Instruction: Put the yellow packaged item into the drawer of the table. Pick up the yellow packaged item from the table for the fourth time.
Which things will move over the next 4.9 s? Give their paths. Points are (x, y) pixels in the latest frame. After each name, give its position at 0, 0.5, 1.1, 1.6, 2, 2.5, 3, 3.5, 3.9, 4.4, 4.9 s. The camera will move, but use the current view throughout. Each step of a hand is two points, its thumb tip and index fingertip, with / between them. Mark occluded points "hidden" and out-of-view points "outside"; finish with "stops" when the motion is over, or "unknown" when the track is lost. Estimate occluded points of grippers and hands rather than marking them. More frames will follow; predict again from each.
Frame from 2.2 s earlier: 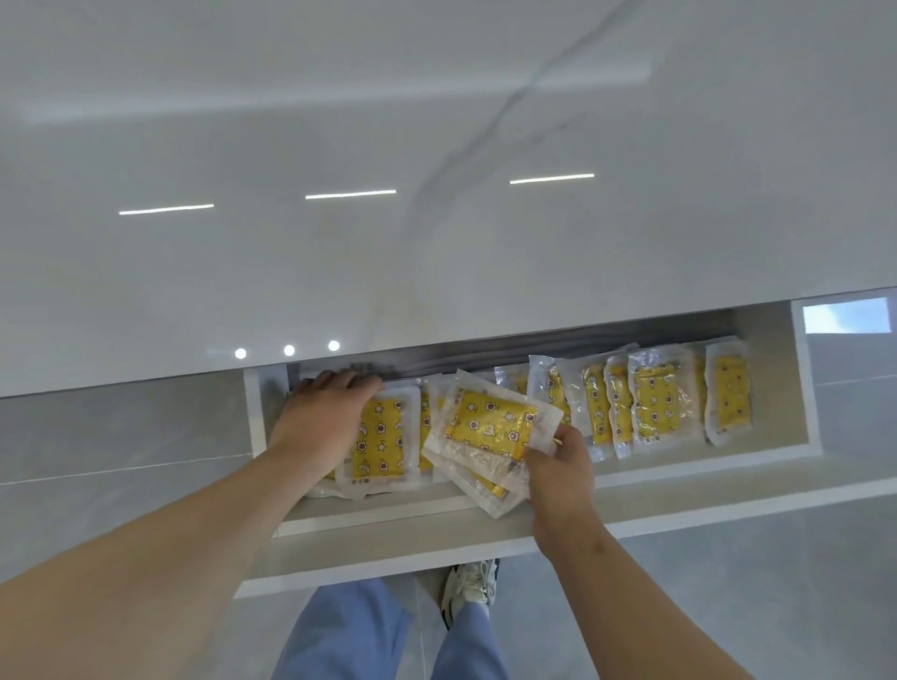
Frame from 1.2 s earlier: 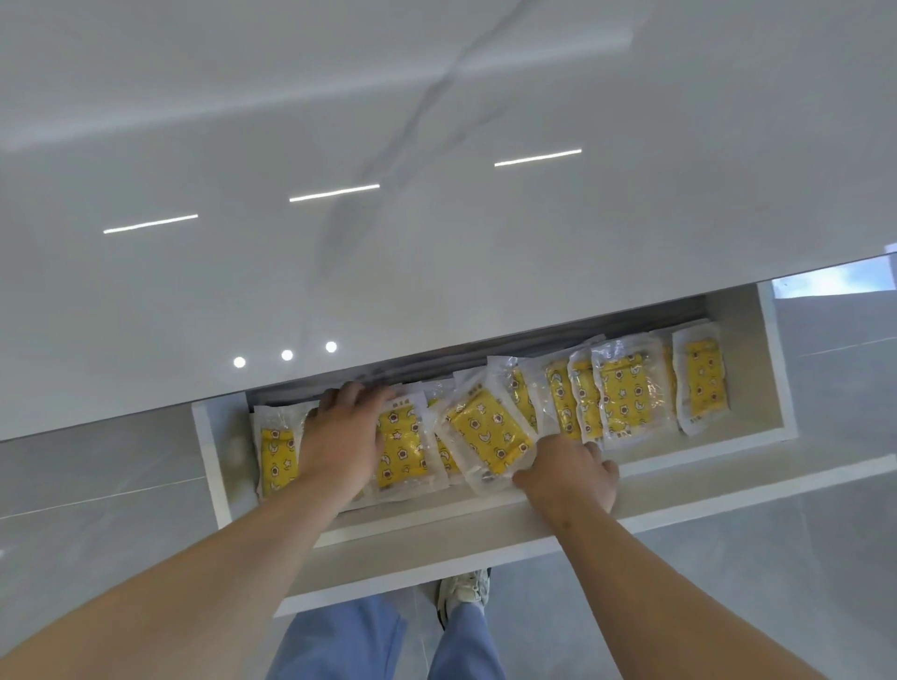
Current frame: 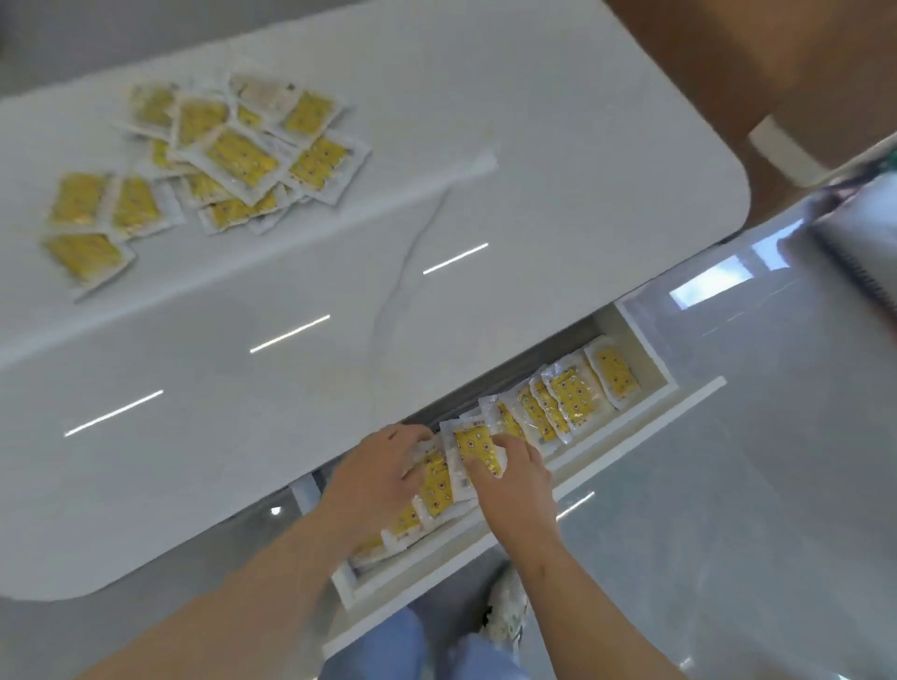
bunch of yellow packets: (200, 122) (200, 122) (200, 122) (200, 122) (200, 122) (200, 122) (221, 133) (219, 112) (186, 92) (187, 137) (153, 107)
bunch of yellow packets: (241, 157) (241, 157) (241, 157) (241, 157) (241, 157) (241, 157) (260, 157) (258, 157) (250, 131) (225, 160) (178, 156)
left hand: (423, 452)/(436, 420) outside/(351, 603) outside outside outside (70, 76)/(137, 61) (216, 128)/(237, 90) (218, 94)/(222, 84) (186, 73)/(199, 46) (177, 114)/(182, 94) (139, 89)/(154, 75)
right hand: (470, 450)/(490, 427) outside outside outside outside/(8, 173) (29, 73)/(123, 126) (238, 137)/(295, 181) (244, 152)/(258, 160) (252, 137)/(241, 134) (226, 160)/(227, 161) (177, 163)/(182, 161)

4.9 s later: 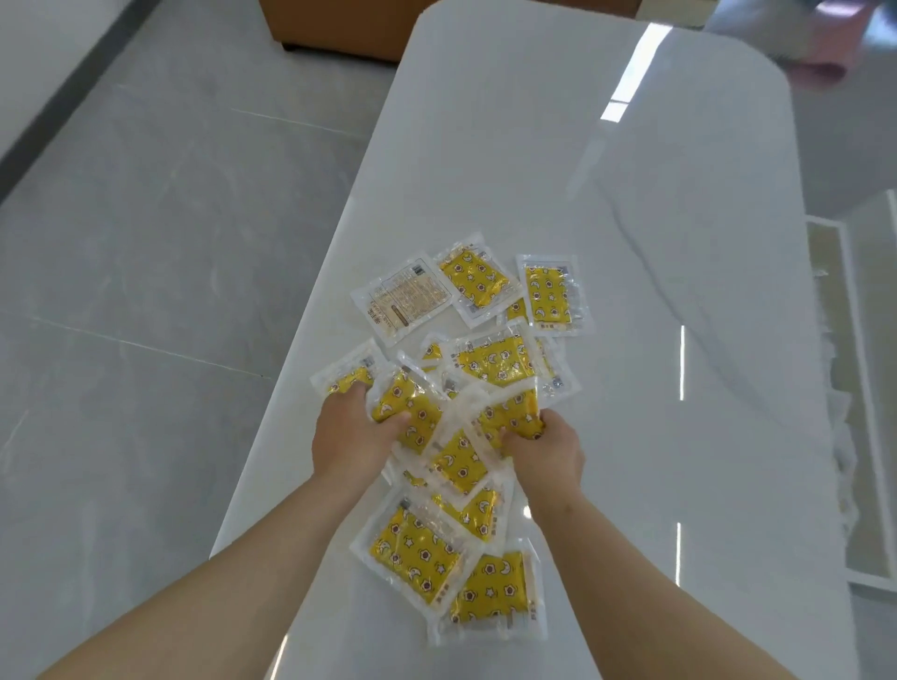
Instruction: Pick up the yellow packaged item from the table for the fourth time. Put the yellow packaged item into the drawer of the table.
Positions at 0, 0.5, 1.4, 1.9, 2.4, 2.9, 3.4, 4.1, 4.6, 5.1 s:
bunch of yellow packets: (406, 408) (367, 552) hidden outside outside outside outside (847, 258) (839, 261) (821, 282)
bunch of yellow packets: (505, 422) (655, 585) hidden outside outside outside outside (865, 180) (850, 181) (850, 185)
left hand: (407, 405)/(370, 382) (364, 529)/(342, 511) outside outside outside outside outside (849, 269)/(828, 278) (847, 274)/(825, 273) (822, 294)/(798, 302)
right hand: (510, 428)/(510, 423) (602, 599)/(631, 575) unknown

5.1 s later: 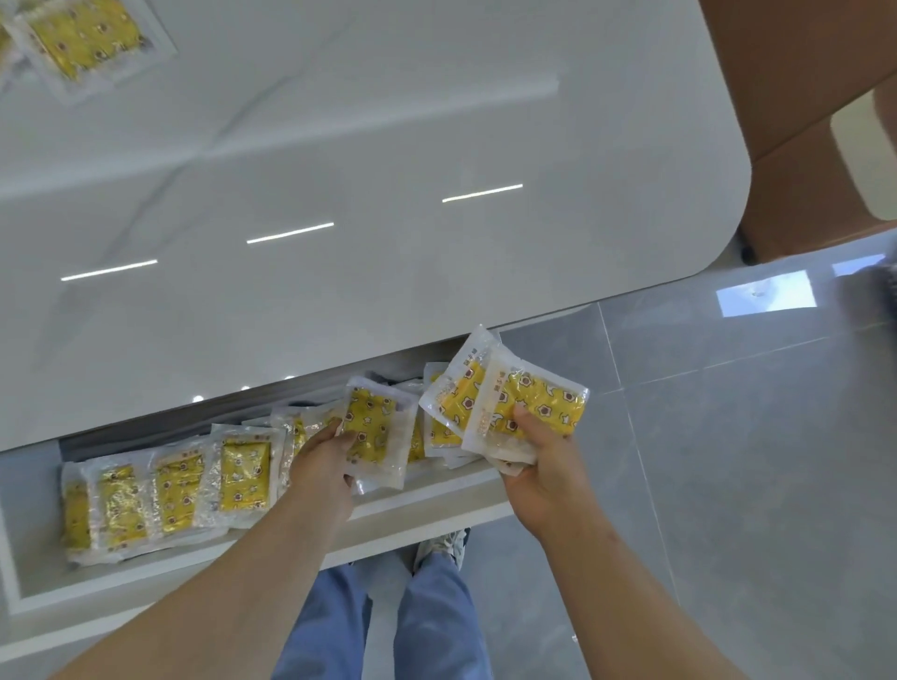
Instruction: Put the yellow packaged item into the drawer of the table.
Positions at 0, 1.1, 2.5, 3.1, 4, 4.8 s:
bunch of yellow packets: (371, 428) (283, 444) (211, 479) (204, 476) stops
bunch of yellow packets: (513, 402) (441, 422) (386, 447) (396, 447) (396, 437) (396, 437)
left hand: (361, 437)/(348, 417) (295, 421)/(283, 412) (204, 489)/(198, 431) (345, 431)/(344, 395) (332, 434)/(322, 385) (332, 421)/(339, 376)
right hand: (504, 408)/(503, 386) (428, 428)/(429, 408) (350, 447)/(342, 393) (367, 428)/(358, 377) (400, 410)/(391, 366) (385, 423)/(403, 381)

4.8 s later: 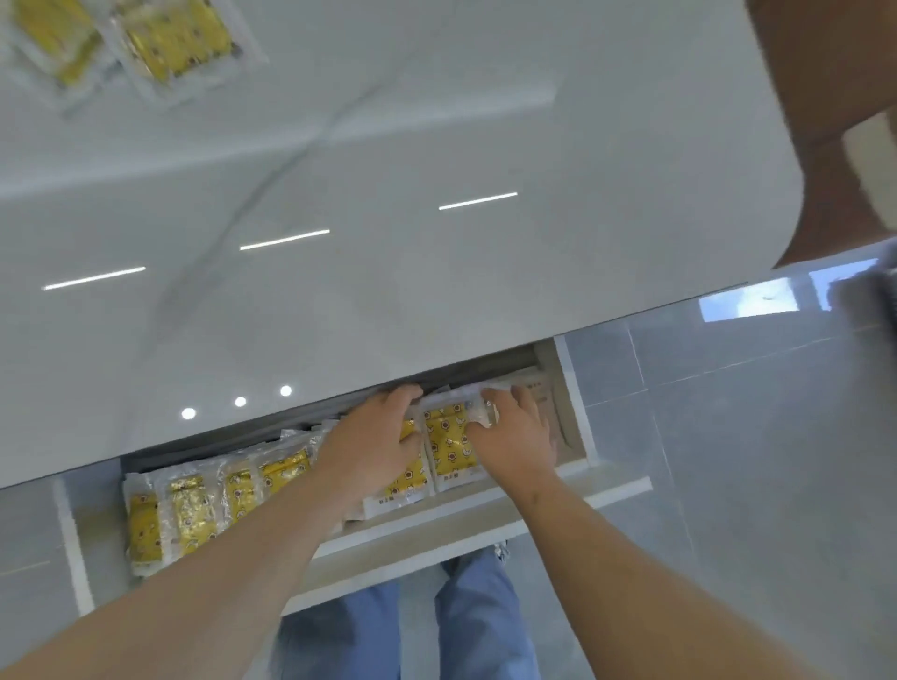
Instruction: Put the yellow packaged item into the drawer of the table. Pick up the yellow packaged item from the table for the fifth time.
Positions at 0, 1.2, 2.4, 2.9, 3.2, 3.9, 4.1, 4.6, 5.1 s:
bunch of yellow packets: hidden (72, 12) (72, 12) (72, 12) (58, 29) (1, 62) outside outside outside

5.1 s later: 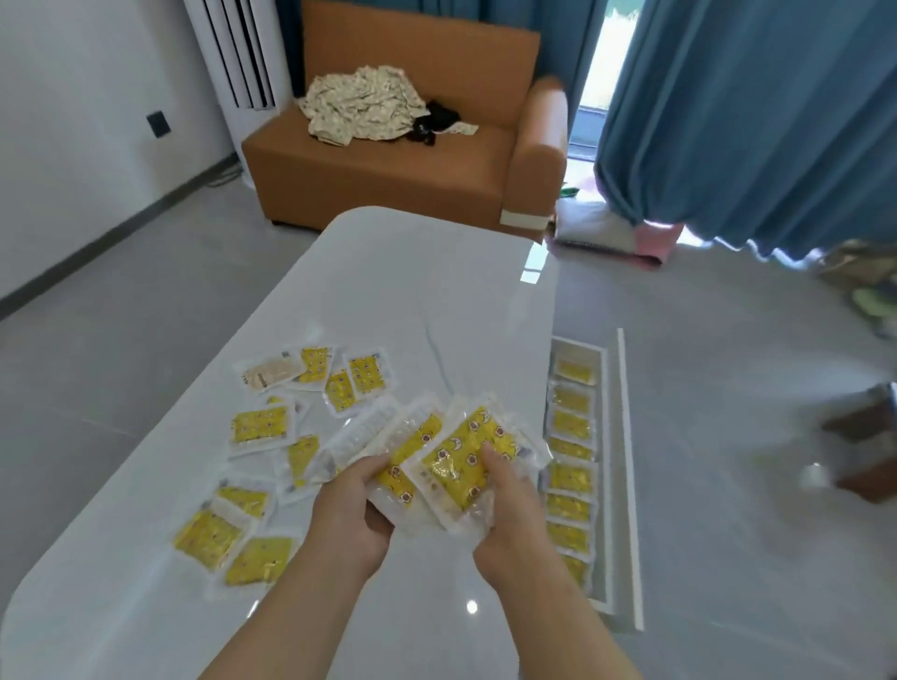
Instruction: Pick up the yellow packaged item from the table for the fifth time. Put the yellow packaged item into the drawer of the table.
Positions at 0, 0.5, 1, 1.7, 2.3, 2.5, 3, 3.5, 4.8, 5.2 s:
bunch of yellow packets: (397, 457) (545, 566) (648, 481) (633, 443) (609, 514) (602, 535) (576, 562) (565, 569) stops
bunch of yellow packets: (469, 456) (611, 505) (706, 436) (664, 376) (609, 416) (597, 430) (575, 484) (575, 492) (577, 466) (571, 458)
left hand: (396, 460)/(403, 449) (521, 490)/(558, 526) (635, 427)/(622, 432) (597, 423)/(610, 428) (585, 515)/(581, 508) (577, 539)/(557, 532) (553, 567)/(535, 560) (571, 510)/(538, 507) (557, 485)/(545, 484) (563, 483)/(529, 472)
right hand: (471, 444)/(467, 435) (628, 517)/(612, 486) (726, 437)/(708, 420) (665, 375)/(667, 359) (610, 411)/(593, 405) (599, 427)/(583, 421) (574, 482)/(560, 474) (577, 491)/(566, 489) (576, 462)/(590, 457) (578, 448)/(543, 427)

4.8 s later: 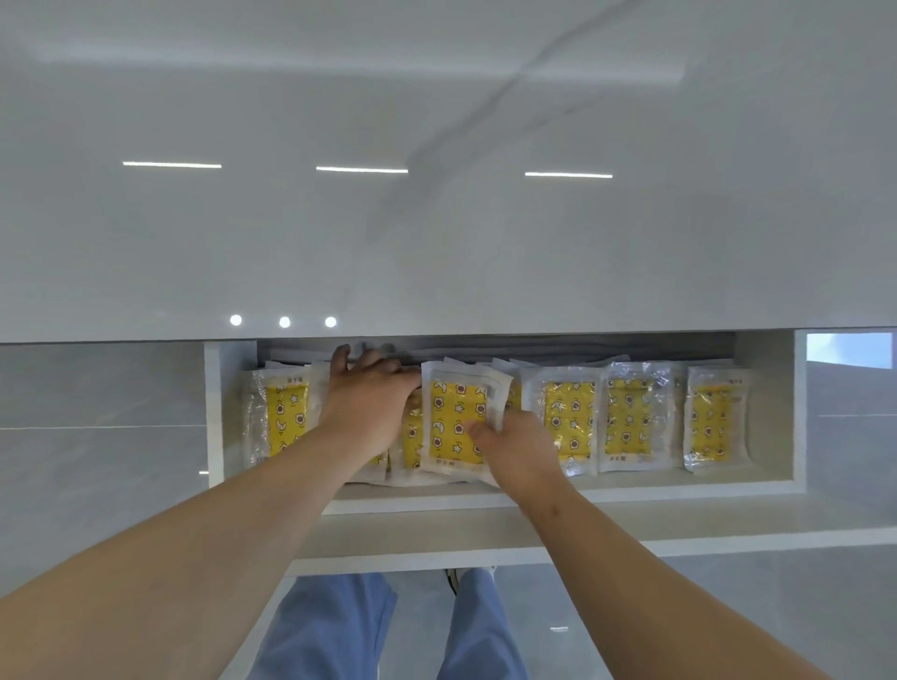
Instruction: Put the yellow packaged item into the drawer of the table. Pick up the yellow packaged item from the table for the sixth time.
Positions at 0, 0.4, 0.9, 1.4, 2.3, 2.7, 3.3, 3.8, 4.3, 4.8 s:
bunch of yellow packets: (458, 422) (481, 410) (482, 432) (479, 435) hidden hidden hidden hidden hidden hidden
left hand: (415, 387)/(421, 368) (423, 399)/(429, 330) (471, 429)/(475, 355) (430, 426)/(447, 364) unknown
right hand: (468, 419)/(477, 447) (506, 423)/(533, 344) (508, 441)/(513, 353) (503, 446)/(526, 397) unknown

